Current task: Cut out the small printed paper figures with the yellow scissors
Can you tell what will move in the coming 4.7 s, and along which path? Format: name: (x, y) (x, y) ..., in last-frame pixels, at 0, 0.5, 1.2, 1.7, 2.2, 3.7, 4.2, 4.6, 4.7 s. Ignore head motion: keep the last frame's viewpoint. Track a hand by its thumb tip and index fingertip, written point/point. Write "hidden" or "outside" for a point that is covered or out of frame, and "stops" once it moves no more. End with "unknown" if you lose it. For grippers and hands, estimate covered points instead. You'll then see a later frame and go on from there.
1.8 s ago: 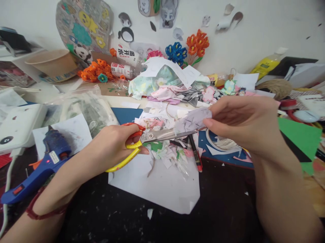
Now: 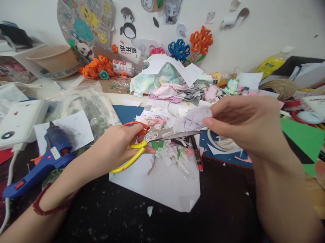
small printed paper figure: (193, 120) (194, 120) (195, 119) (195, 119) (194, 120) (188, 125) (189, 126) (219, 89) (220, 88)
left hand: (150, 145)/(134, 142) (149, 145)/(133, 143) (150, 144)/(132, 142) (150, 145)/(132, 143) (152, 149)/(141, 135) (155, 147)/(141, 140) (156, 153)/(145, 140) unknown
right hand: (201, 123)/(209, 122) (202, 123)/(212, 122) (203, 123)/(213, 122) (202, 123)/(212, 123) (202, 125)/(211, 123) (196, 126)/(202, 130) (196, 129)/(206, 130) (230, 95)/(243, 95) (229, 95)/(241, 95)

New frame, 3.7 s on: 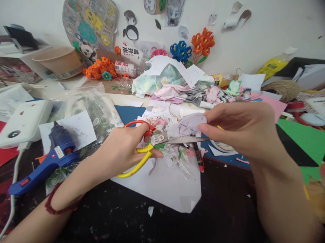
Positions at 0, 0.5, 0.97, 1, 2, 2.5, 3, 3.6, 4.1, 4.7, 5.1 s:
yellow and red handled scissors: (158, 138) (158, 140) (154, 136) (153, 135) (136, 120) (135, 118) (134, 117) (133, 116) (132, 118) (137, 114) (144, 115)
small printed paper figure: (189, 126) (190, 127) (221, 91) (222, 90) (185, 120) (184, 121) (184, 121) (182, 122) (183, 122) (217, 101) (210, 103)
right hand: (197, 127)/(203, 131) (198, 130)/(207, 131) (231, 97)/(244, 97) (230, 97)/(243, 97) (195, 122)/(201, 123) (194, 122)/(203, 121) (194, 123)/(201, 124) (192, 124)/(198, 124) (206, 116)/(216, 114) (229, 101)/(234, 103) (219, 109)/(228, 106)

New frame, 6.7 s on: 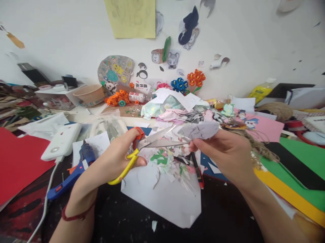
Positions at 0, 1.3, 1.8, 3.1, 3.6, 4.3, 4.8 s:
yellow and red handled scissors: (142, 144) (145, 99) (194, 47) (200, 64) (198, 63) (194, 63) (195, 67)
small printed paper figure: (198, 130) (193, 113) (199, 66) (254, 46) (263, 38) (263, 42) (268, 27)
left hand: (147, 156)/(142, 144) (183, 111)/(161, 109) (189, 77)/(184, 66) (206, 77)/(184, 59) (207, 75)/(183, 59) (211, 72)/(178, 64) (202, 77)/(179, 65)
right hand: (193, 141)/(191, 140) (179, 126)/(178, 122) (195, 78)/(195, 80) (249, 54)/(256, 32) (253, 47)/(261, 25) (246, 63)/(266, 28) (245, 51)/(260, 19)

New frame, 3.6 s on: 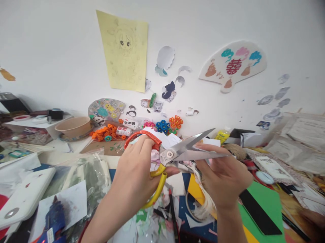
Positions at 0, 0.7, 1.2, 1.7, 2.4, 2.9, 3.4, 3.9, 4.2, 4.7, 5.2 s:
yellow and red handled scissors: (167, 156) (165, 157) (166, 156) (167, 156) (162, 153) (162, 158) (165, 162) (165, 162) (165, 161) (159, 149) (160, 145)
small printed paper figure: (199, 153) (201, 153) (200, 150) (199, 151) (200, 149) (220, 146) (233, 152) (228, 153) (226, 153) (205, 154) (188, 153)
left hand: (173, 164)/(157, 154) (175, 166)/(154, 155) (171, 162)/(156, 155) (171, 162)/(156, 155) (167, 159)/(150, 157) (163, 162)/(149, 161) (163, 165)/(153, 163) (157, 167)/(152, 166) (156, 166)/(151, 167) (170, 155)/(157, 166) (176, 159)/(162, 161)
right hand: (196, 153)/(196, 148) (195, 157)/(199, 150) (192, 154)/(195, 148) (193, 155)/(193, 151) (194, 153)/(196, 149) (210, 148)/(216, 144) (218, 153)/(227, 161) (215, 153)/(224, 161) (215, 154)/(225, 161) (204, 154)/(209, 155) (185, 152)/(185, 149)

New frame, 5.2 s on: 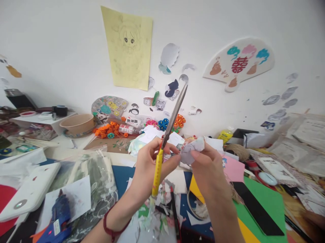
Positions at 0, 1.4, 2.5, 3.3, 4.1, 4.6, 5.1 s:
yellow and red handled scissors: (164, 142) (163, 139) (166, 152) (166, 152) (161, 140) (152, 134) (167, 142)
small printed paper figure: (192, 151) (192, 152) (213, 145) (214, 146) (204, 142) (174, 149) (185, 156)
left hand: (180, 156)/(166, 158) (169, 148)/(159, 146) (150, 154)/(150, 155) (147, 154)/(150, 154) (170, 146)/(160, 160) (170, 147)/(163, 157) (175, 150)/(168, 157)
right hand: (189, 150)/(189, 147) (202, 145)/(199, 142) (226, 149)/(224, 141) (227, 149)/(225, 142) (215, 150)/(212, 141) (182, 165)/(184, 147) (182, 157)/(179, 153)

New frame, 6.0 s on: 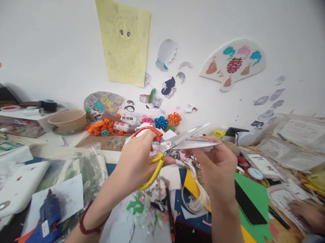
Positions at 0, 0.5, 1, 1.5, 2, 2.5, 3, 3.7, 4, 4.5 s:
left hand: (167, 155)/(159, 142) (172, 153)/(160, 145) (174, 152)/(158, 148) (171, 153)/(158, 149) (167, 155)/(158, 148) (165, 155)/(159, 147) (165, 152)/(156, 148) (166, 152)/(158, 147) (166, 153)/(156, 151) (164, 155)/(155, 153)

